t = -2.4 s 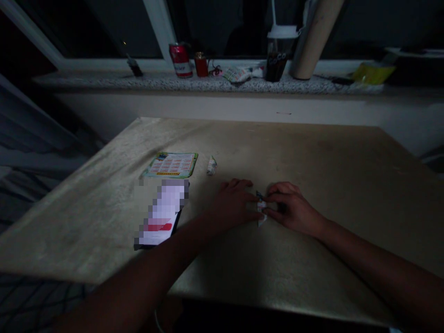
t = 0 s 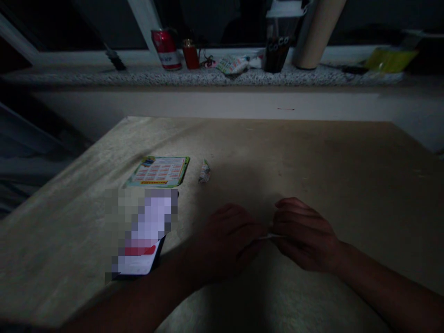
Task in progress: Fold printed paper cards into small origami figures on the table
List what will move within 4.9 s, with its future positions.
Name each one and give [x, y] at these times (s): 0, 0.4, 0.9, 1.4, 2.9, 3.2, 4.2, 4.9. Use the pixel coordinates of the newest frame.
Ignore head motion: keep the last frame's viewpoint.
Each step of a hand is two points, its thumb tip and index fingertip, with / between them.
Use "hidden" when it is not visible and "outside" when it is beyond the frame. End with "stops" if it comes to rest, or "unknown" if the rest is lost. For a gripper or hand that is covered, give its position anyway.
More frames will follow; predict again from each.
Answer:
small folded paper origami figure: [269, 237] [268, 240] [268, 236] [267, 232] [267, 229] [267, 226] [266, 220] [266, 218]
left hand: [261, 242]/[265, 237] [264, 244]/[267, 244] [263, 239]/[265, 241] [262, 235]/[263, 236] [260, 231]/[263, 235] [260, 226]/[260, 231] [259, 222]/[263, 221] [255, 221]/[262, 218]
right hand: [274, 238]/[271, 237] [276, 246]/[269, 249] [275, 240]/[268, 242] [274, 238]/[273, 245] [273, 232]/[272, 235] [275, 227]/[274, 229] [278, 220]/[276, 221] [281, 219]/[274, 218]

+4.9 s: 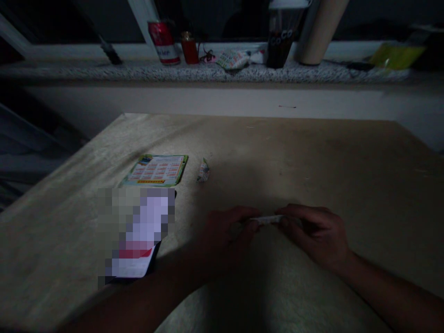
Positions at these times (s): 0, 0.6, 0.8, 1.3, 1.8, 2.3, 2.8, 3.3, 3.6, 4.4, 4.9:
small folded paper origami figure: [266, 220] [265, 223] [268, 225] [267, 226] [271, 224] [273, 227] [273, 219] [272, 219] [272, 220] [264, 213] [266, 214]
left hand: [255, 223]/[262, 220] [262, 237]/[265, 217] [263, 233]/[264, 227] [266, 241]/[268, 219] [268, 235]/[272, 217] [276, 247]/[282, 221] [267, 230]/[271, 233] [262, 224]/[266, 227] [269, 233]/[276, 227] [258, 222]/[269, 223] [261, 210]/[272, 219]
right hand: [283, 220]/[276, 220] [280, 223]/[276, 217] [281, 225]/[277, 216] [279, 225]/[275, 220] [278, 222]/[277, 223] [277, 235]/[277, 238] [274, 225]/[277, 231] [276, 226]/[282, 234] [275, 228]/[280, 234] [271, 225]/[270, 215] [268, 227]/[271, 217]

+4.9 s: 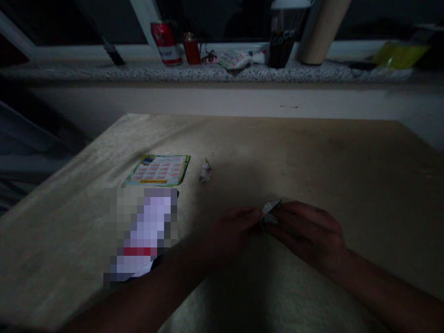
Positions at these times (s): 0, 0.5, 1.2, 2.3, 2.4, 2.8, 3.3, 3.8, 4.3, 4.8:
small folded paper origami figure: [268, 214] [272, 214] [270, 215] [264, 217] [263, 218] [252, 198] [219, 168] [216, 169] stops
right hand: [271, 227]/[273, 217] [270, 227]/[274, 220] [270, 227]/[273, 220] [273, 227]/[269, 220] [273, 227]/[268, 220] [263, 205]/[255, 200] [228, 170]/[226, 172] [226, 168]/[223, 170] [232, 174]/[227, 173] [204, 186]/[203, 184]

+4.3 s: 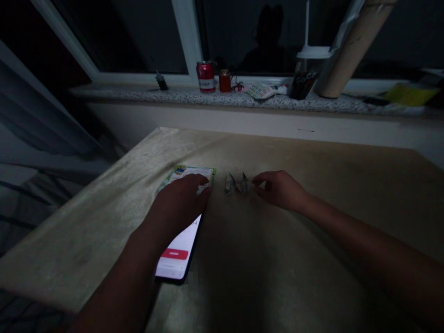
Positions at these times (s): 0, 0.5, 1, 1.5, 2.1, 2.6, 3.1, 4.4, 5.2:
green-edged printed paper card: [189, 177] [196, 181] [192, 179] [193, 182] [220, 184] [270, 181] [309, 193] [296, 223] [302, 227]
left hand: [208, 187]/[206, 182] [201, 191]/[203, 183] [196, 194]/[201, 192] [200, 199]/[202, 195] [214, 196]/[217, 189] [254, 192]/[257, 190] [295, 193]/[291, 193] [291, 215]/[292, 215] [292, 213]/[293, 219]
right hand: [257, 188]/[252, 187] [233, 197]/[230, 195] [206, 202]/[201, 192] [209, 195]/[209, 194] [228, 188]/[229, 188] [301, 184]/[296, 184] [365, 193]/[370, 191] [318, 235]/[313, 204] [303, 234]/[312, 205]

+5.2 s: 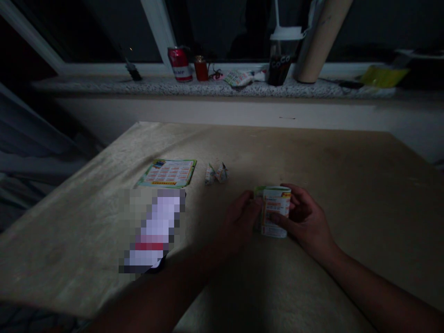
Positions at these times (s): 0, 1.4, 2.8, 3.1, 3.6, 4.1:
right hand: [273, 217]/[283, 189] [279, 209]/[281, 199] [277, 210]/[280, 200] stops

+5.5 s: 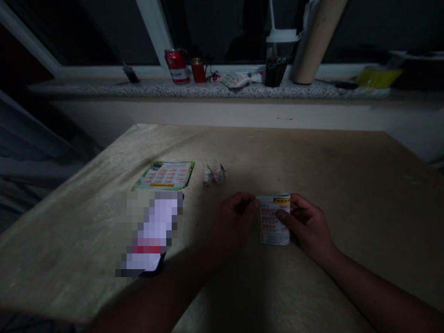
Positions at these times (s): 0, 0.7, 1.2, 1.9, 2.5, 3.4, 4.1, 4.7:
left hand: [258, 202]/[258, 206] [262, 208]/[263, 213] [261, 208]/[261, 214] [257, 200]/[257, 209] [265, 203]/[263, 205] [271, 212]/[268, 216] stops
right hand: [277, 211]/[278, 207] [284, 209]/[283, 210] [284, 208]/[283, 212] [285, 209]/[282, 188] stops

